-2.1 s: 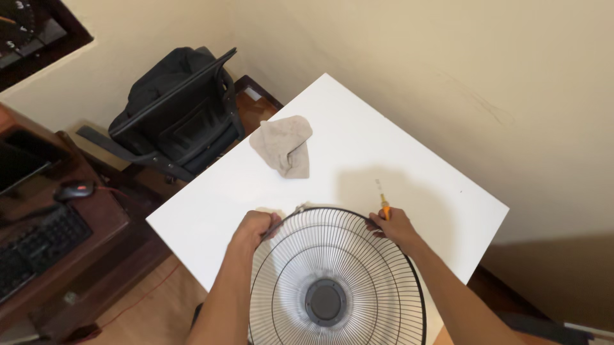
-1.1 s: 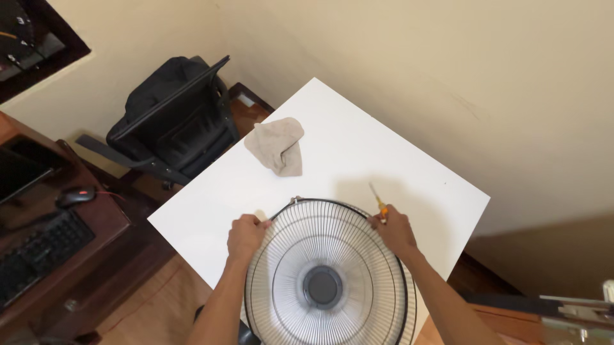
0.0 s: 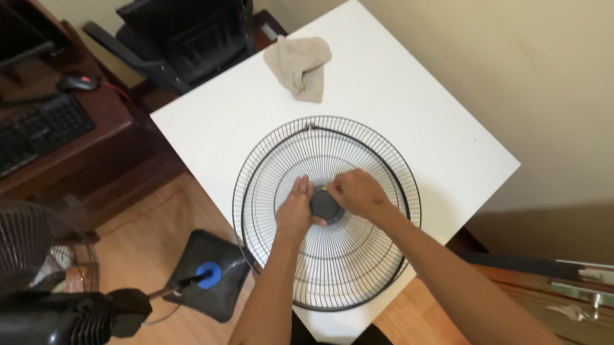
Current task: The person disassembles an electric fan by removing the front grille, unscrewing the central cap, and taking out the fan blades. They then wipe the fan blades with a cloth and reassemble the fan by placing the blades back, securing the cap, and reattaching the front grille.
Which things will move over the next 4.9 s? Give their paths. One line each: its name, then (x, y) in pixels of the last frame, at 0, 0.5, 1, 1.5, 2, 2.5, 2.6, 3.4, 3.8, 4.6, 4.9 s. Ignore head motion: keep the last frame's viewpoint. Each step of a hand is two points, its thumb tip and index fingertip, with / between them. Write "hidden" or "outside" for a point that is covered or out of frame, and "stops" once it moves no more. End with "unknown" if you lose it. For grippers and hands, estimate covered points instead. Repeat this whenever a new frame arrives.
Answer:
orange-handled screwdriver: (330, 187) (331, 186) hidden hidden hidden hidden hidden (322, 174) (343, 191) (348, 208) (347, 208)
left hand: (321, 227)/(310, 182) (319, 227)/(309, 181) (319, 227)/(310, 180) (320, 224)/(310, 182) (321, 224)/(309, 178) (320, 223)/(308, 178) (320, 223)/(309, 178) (309, 193)/(311, 183) stops
right hand: (328, 188)/(338, 193) (328, 184)/(335, 185) (322, 184)/(334, 184) (318, 182)/(324, 176) (314, 176)/(327, 174) (307, 174)/(325, 174) (313, 174)/(318, 174) (324, 183)/(328, 183) (342, 182)/(351, 187) (350, 194)/(358, 207) (352, 192)/(361, 204)

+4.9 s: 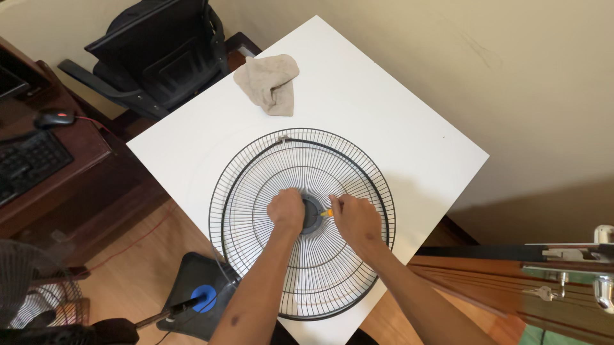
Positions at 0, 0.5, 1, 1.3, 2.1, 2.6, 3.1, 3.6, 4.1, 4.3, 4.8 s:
round black wire fan grille: (303, 216) (303, 216) (302, 215) (303, 214) (309, 212) (306, 213) (316, 207) (318, 203) stops
dark round grille center cap: (306, 214) (306, 214) (306, 214) (306, 214) (306, 214) (307, 210) (316, 205) (319, 195) stops
orange-handled screwdriver: (328, 213) (330, 207) (330, 207) (330, 209) (329, 200) (339, 209) (350, 203) (361, 195) (348, 185) (347, 184) (342, 184)
left hand: (294, 201)/(293, 202) (290, 205)/(290, 200) (283, 201)/(281, 202) (282, 199)/(282, 191) (278, 194)/(282, 191) (309, 222)/(318, 209) (327, 234)/(321, 209) (344, 220)/(329, 185) stops
right hand: (331, 197)/(342, 208) (332, 193)/(340, 205) (333, 193)/(340, 205) (335, 195)/(342, 206) (335, 197)/(338, 203) (342, 202)/(348, 210) (342, 201)/(353, 209) (351, 194)/(362, 200) (340, 184)/(353, 195) stops

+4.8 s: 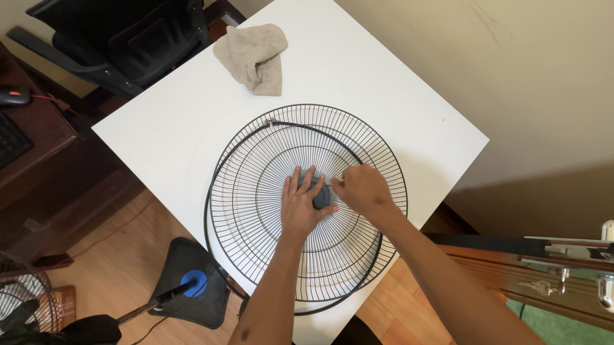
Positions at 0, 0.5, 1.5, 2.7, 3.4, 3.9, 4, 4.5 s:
orange-handled screwdriver: (339, 181) hidden hidden hidden (338, 174) (352, 194) (353, 199) (350, 199)
left hand: (338, 213)/(323, 178) (337, 214)/(322, 183) (334, 218)/(317, 173) (333, 219)/(321, 193) (334, 218)/(322, 192) (316, 194)/(320, 190) (315, 194)/(317, 190) (307, 196)/(306, 191)
right hand: (336, 182)/(352, 190) (325, 181)/(332, 176) (331, 178)/(342, 170) (332, 172)/(335, 169) (340, 180)/(334, 177) (362, 182)/(365, 203) (362, 188)/(364, 211) (359, 187)/(361, 208)

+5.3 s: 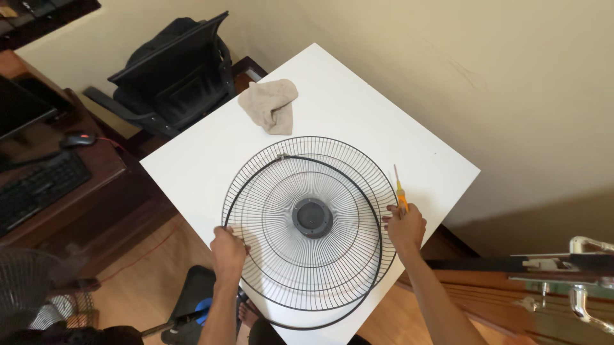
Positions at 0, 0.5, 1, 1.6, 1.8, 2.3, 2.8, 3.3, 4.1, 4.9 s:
round black wire fan grille: (312, 219) (248, 212) (266, 224) (317, 223) (322, 220) (325, 226) (376, 190) (413, 176) stops
black grille rim ring: (302, 241) (302, 241) (302, 241) (302, 241) (302, 241) (308, 246) (380, 194) (412, 181) stops
dark round grille center cap: (312, 218) (316, 220) (366, 195) (345, 201) (322, 217) (324, 225) (375, 190) (410, 178) stops
orange-handled screwdriver: (401, 196) (349, 206) (404, 192) (383, 194) (355, 206) (368, 211) (393, 201) (371, 189) outside (317, 249)
left hand: (231, 229)/(231, 234) (158, 246)/(156, 254) (180, 245)/(184, 253) (242, 234)/(245, 238) (248, 240)/(245, 236) (252, 245)/(225, 248) (318, 214)/(303, 208) (325, 210)/(320, 205) outside outside
right hand: (394, 208)/(392, 211) (332, 222)/(342, 229) (382, 204)/(389, 211) (363, 211)/(367, 221) (339, 219)/(345, 225) (369, 216)/(375, 222) (394, 212)/(399, 215) (365, 192)/(371, 206) (183, 330)/(197, 317) (267, 286)/(276, 272)

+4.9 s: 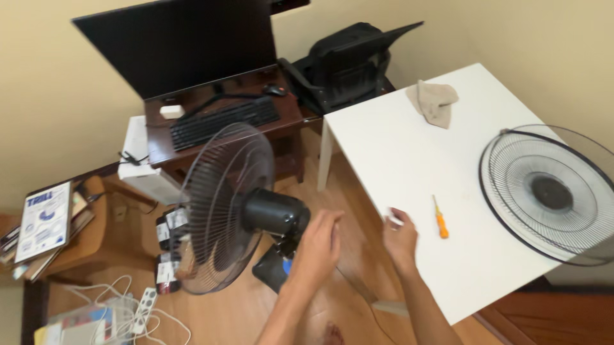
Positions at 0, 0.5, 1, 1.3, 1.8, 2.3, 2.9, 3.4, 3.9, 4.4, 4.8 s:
black pedestal fan: (245, 209) (220, 206) (249, 203) (252, 203) (258, 198) (299, 174) (307, 185) (307, 177) (303, 176) (309, 181) (309, 174)
grey fan blade nut: hidden hidden (224, 204) (231, 205) (239, 198) (279, 177) (277, 191) (295, 190) (286, 185) (300, 194) (289, 179)
left hand: (334, 229)/(341, 213) (133, 190)/(136, 181) (220, 211)/(225, 189) (226, 213)/(232, 199) (233, 204)/(239, 194) (272, 190)/(272, 180) (271, 185)/(265, 174) (273, 153)/(272, 154) (271, 160)/(273, 155) (280, 157)/(273, 158) (282, 148)/(275, 151)
right hand: (386, 217)/(393, 210) (215, 193)/(226, 188) (179, 235)/(196, 194) (206, 242)/(216, 196) (207, 229)/(212, 184) (264, 190)/(275, 170) (279, 195)/(275, 194) (289, 185)/(294, 192) (282, 178)/(282, 187) (310, 205)/(291, 190) (284, 174)/(294, 186)

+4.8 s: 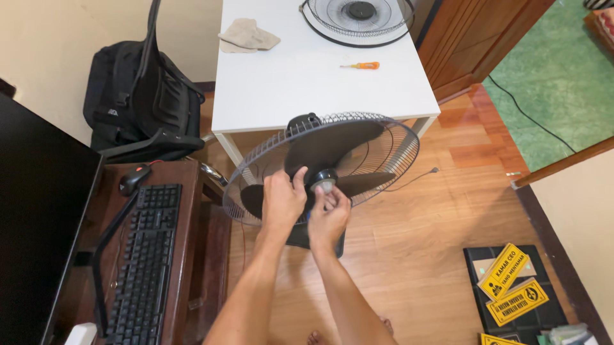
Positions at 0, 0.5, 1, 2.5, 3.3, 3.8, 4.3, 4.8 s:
right hand: (322, 187)/(332, 186) (330, 191)/(351, 191) (335, 187)/(346, 191) (331, 181)/(351, 186) (335, 187)/(345, 188) (331, 183)/(337, 189) (323, 189)/(340, 186) (324, 189)/(335, 187)

